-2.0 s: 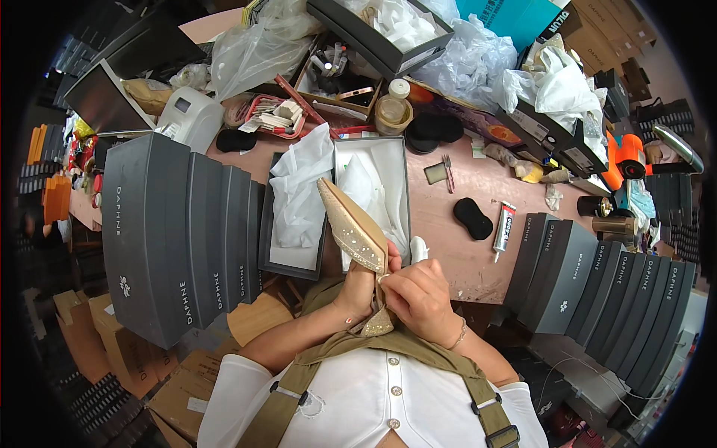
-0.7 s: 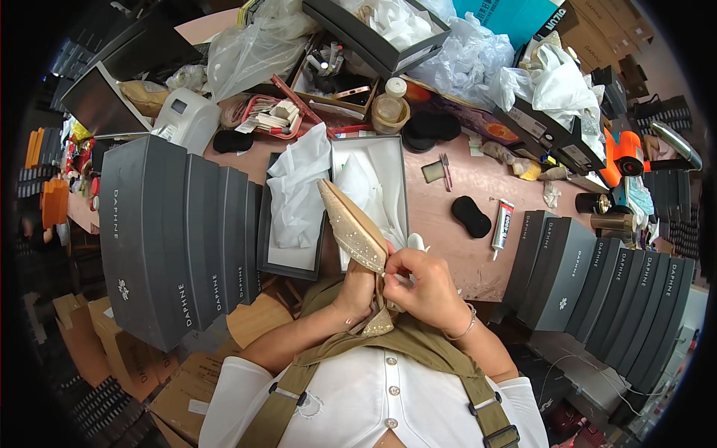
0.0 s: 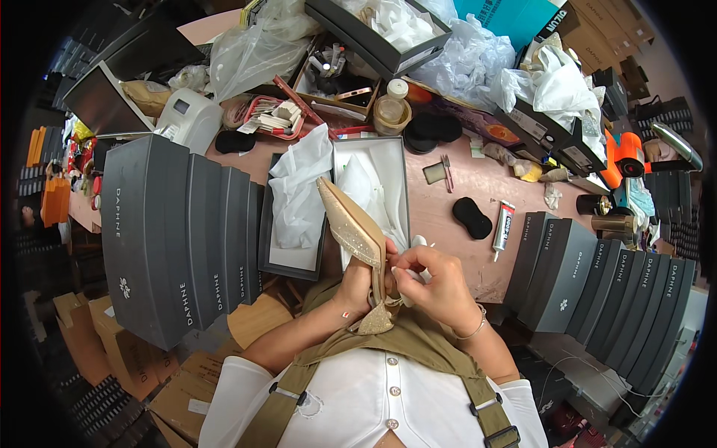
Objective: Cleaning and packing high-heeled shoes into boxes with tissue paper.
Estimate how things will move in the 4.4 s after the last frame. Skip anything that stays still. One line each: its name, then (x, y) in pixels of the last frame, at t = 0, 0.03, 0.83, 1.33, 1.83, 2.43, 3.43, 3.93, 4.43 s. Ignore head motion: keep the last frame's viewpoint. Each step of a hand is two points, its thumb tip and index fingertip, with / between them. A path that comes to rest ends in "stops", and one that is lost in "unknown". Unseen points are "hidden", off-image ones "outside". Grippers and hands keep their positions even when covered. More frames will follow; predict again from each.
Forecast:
white cleaning cloth: (419, 244) (419, 243) (421, 246) (417, 248) (431, 250) (427, 245) (424, 249) (422, 253) (458, 257)
right hand: (399, 273)/(402, 267) (397, 274)/(400, 267) (384, 284)/(382, 276) (384, 293)/(380, 282) (388, 283)/(385, 274) (397, 275)/(395, 266) (389, 287)/(386, 281) (391, 301)/(391, 295) (420, 290)/(422, 278)

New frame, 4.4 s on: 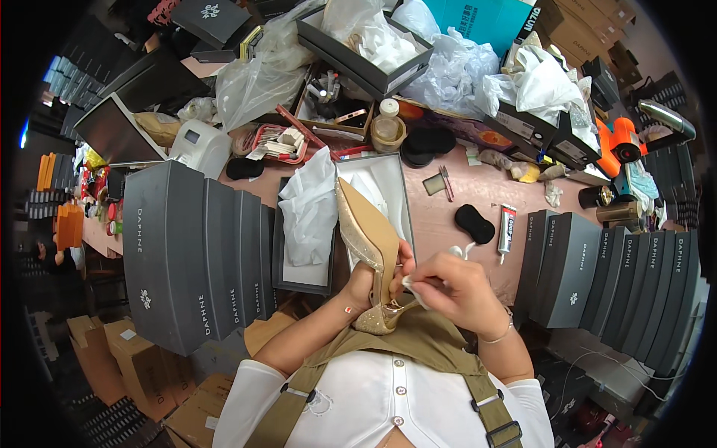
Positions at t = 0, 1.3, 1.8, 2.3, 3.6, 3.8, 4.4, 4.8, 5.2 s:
gold glitter high-heeled shoe: (373, 252) (361, 256) (359, 252) (355, 243) (332, 236) (337, 229) (324, 249) (315, 249) (314, 235)
white cleaning cloth: (453, 255) (419, 273) (429, 262) (402, 271) (338, 109) (326, 131) (330, 137) stops
white fabric shoe bag: (372, 195) (372, 195) (372, 195) (372, 195) (372, 195) (372, 195) (372, 195) (372, 195) (371, 219)
left hand: (386, 245)/(406, 252) (381, 254)/(392, 251) (373, 248)/(386, 251) (365, 237)/(379, 239) (326, 233)/(334, 224) (326, 228)/(338, 221) (319, 247)/(325, 240) (304, 252)/(302, 239) (300, 236)/(304, 225)
right hand: (420, 288)/(420, 278) (402, 274)/(405, 269) (381, 300)/(378, 293) (394, 282)/(397, 270) (278, 47)/(279, 53) (297, 94)/(298, 89) (385, 259)/(382, 245) (376, 257)/(380, 240) (381, 245)/(390, 243)

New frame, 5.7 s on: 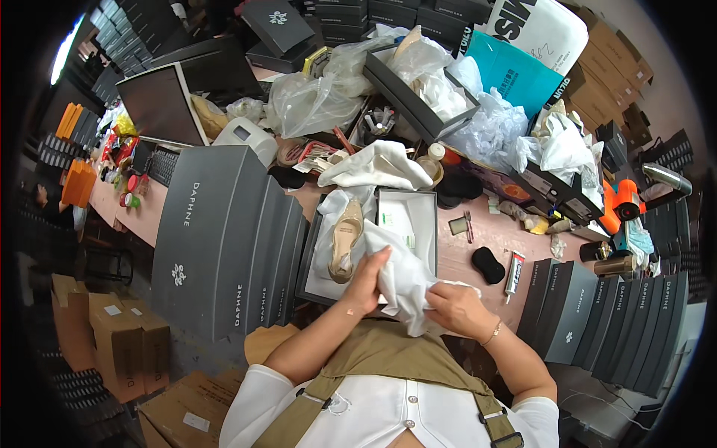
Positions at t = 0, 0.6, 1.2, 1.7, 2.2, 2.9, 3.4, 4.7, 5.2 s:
gold glitter high-heeled shoe: hidden hidden hidden (443, 265) (457, 267) (478, 271) (422, 310) (387, 289) (406, 278)
white fabric shoe bag: (403, 278) (446, 294) (432, 298) (395, 262) (414, 268) (409, 243) (405, 229) stops
translucent white tissue paper sheet: hidden hidden hidden hidden hidden (464, 227) (414, 256) (419, 275) (419, 275)
left hand: (387, 253)/(392, 242) (429, 275)/(433, 269) (432, 265)/(426, 223) (342, 222)/(362, 216) (382, 261)/(384, 245) (430, 274)/(439, 267) (392, 265)/(420, 267) (354, 270)/(395, 266) (375, 256)/(402, 252)
right hand: (432, 307)/(433, 297) (469, 267)/(470, 251) (430, 267)/(426, 260) (424, 325)/(424, 310) (467, 283)/(452, 275) (479, 302)/(482, 293) (418, 286)/(415, 277) (416, 267)/(405, 256) (386, 285)/(383, 273)

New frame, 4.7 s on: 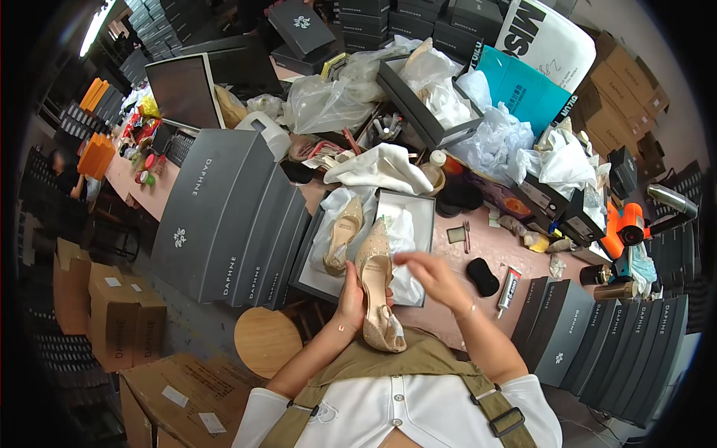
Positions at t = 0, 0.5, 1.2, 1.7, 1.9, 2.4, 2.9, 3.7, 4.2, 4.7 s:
gold glitter high-heeled shoe: (344, 234) (344, 234) (344, 234) (344, 233) (354, 237) (380, 259) (397, 265) (395, 253) (352, 226) (366, 222)
gold glitter high-heeled shoe: (376, 282) (418, 288) (425, 291) (425, 245) (421, 235) (449, 248) (458, 264) (464, 253) (453, 281) (481, 301)
translucent white tissue paper sheet: (404, 280) (404, 280) (404, 280) (404, 280) (404, 280) (404, 280) (404, 280) (404, 280) (404, 280) (386, 245)
left hand: (346, 259)/(387, 262) (368, 248)/(397, 250) (376, 235)/(397, 246) (332, 233)/(331, 238) (341, 245)/(344, 251) (370, 271)/(375, 264) (384, 281)/(389, 276) (374, 272)/(367, 263) (338, 247)/(327, 230) (365, 252)/(370, 237)
right hand: (407, 264)/(398, 253) (376, 278)/(375, 267) (410, 305)/(396, 299) (417, 277)/(412, 274) (412, 272)/(410, 265) (441, 274)/(429, 281) (445, 289)/(434, 297) (449, 280)/(450, 271) (452, 295)/(451, 293) (404, 255)/(404, 244)

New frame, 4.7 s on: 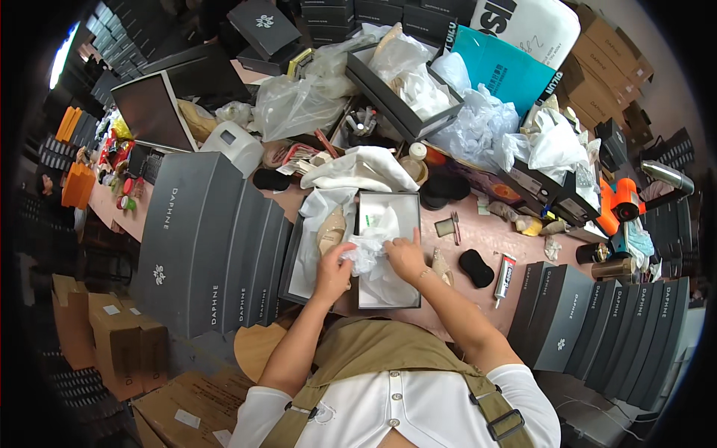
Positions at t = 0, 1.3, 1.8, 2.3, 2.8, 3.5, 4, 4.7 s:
translucent white tissue paper sheet: (367, 252) (419, 240) (466, 256) (385, 298) (383, 274) (393, 300) (393, 299) (419, 310)
left hand: (348, 260)/(350, 244) (311, 238)/(316, 230) (400, 285)/(410, 242) (337, 282)/(333, 273) (309, 257)/(308, 250) (310, 260)/(315, 262) (317, 276)/(334, 266) (342, 281)/(369, 276)
right hand: (389, 256)/(387, 245) (483, 242)/(475, 236) (451, 293)/(446, 278) (454, 270)/(454, 268) (455, 270)/(454, 267) (480, 289)/(481, 285) (412, 287)/(413, 269) (413, 311)/(414, 296)

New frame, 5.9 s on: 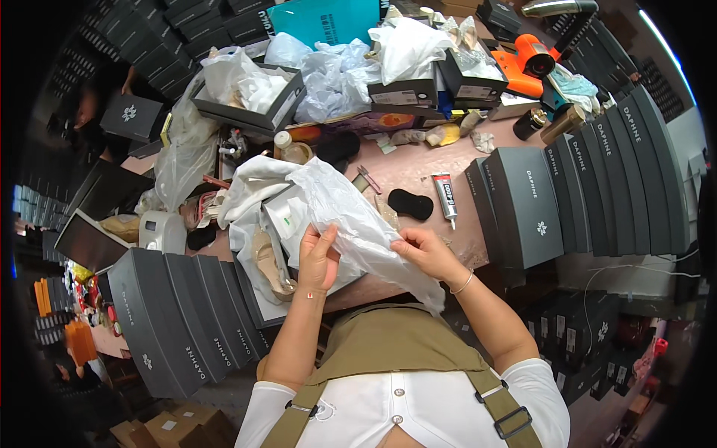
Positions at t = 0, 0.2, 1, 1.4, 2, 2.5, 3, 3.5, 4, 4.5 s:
gold glitter high-heeled shoe: (387, 213) (387, 213) (387, 213) (392, 224) (397, 236) (333, 324) (329, 312) (336, 311) (346, 315) (338, 332)
translucent white tissue paper sheet: (358, 226) (369, 220) (382, 212) (394, 204) (463, 209) (320, 234) (294, 268) (323, 271) (303, 247) (350, 271)
left hand: (332, 228)/(335, 214) (349, 228)/(360, 224) (361, 201)/(366, 195) (374, 211)/(379, 205) (400, 238)/(381, 227) (311, 295)/(351, 286) (302, 289)/(293, 265) (331, 300)/(332, 276) (348, 295)/(349, 266) (334, 289)/(338, 269)
right hand: (395, 241)/(396, 248) (401, 247)/(402, 244) (425, 284)/(420, 273) (457, 259)/(457, 234) (481, 238)/(477, 217) (355, 271)/(318, 256) (353, 274)/(332, 254) (372, 265)/(356, 258) (312, 260)/(300, 249) (382, 274)/(361, 253)

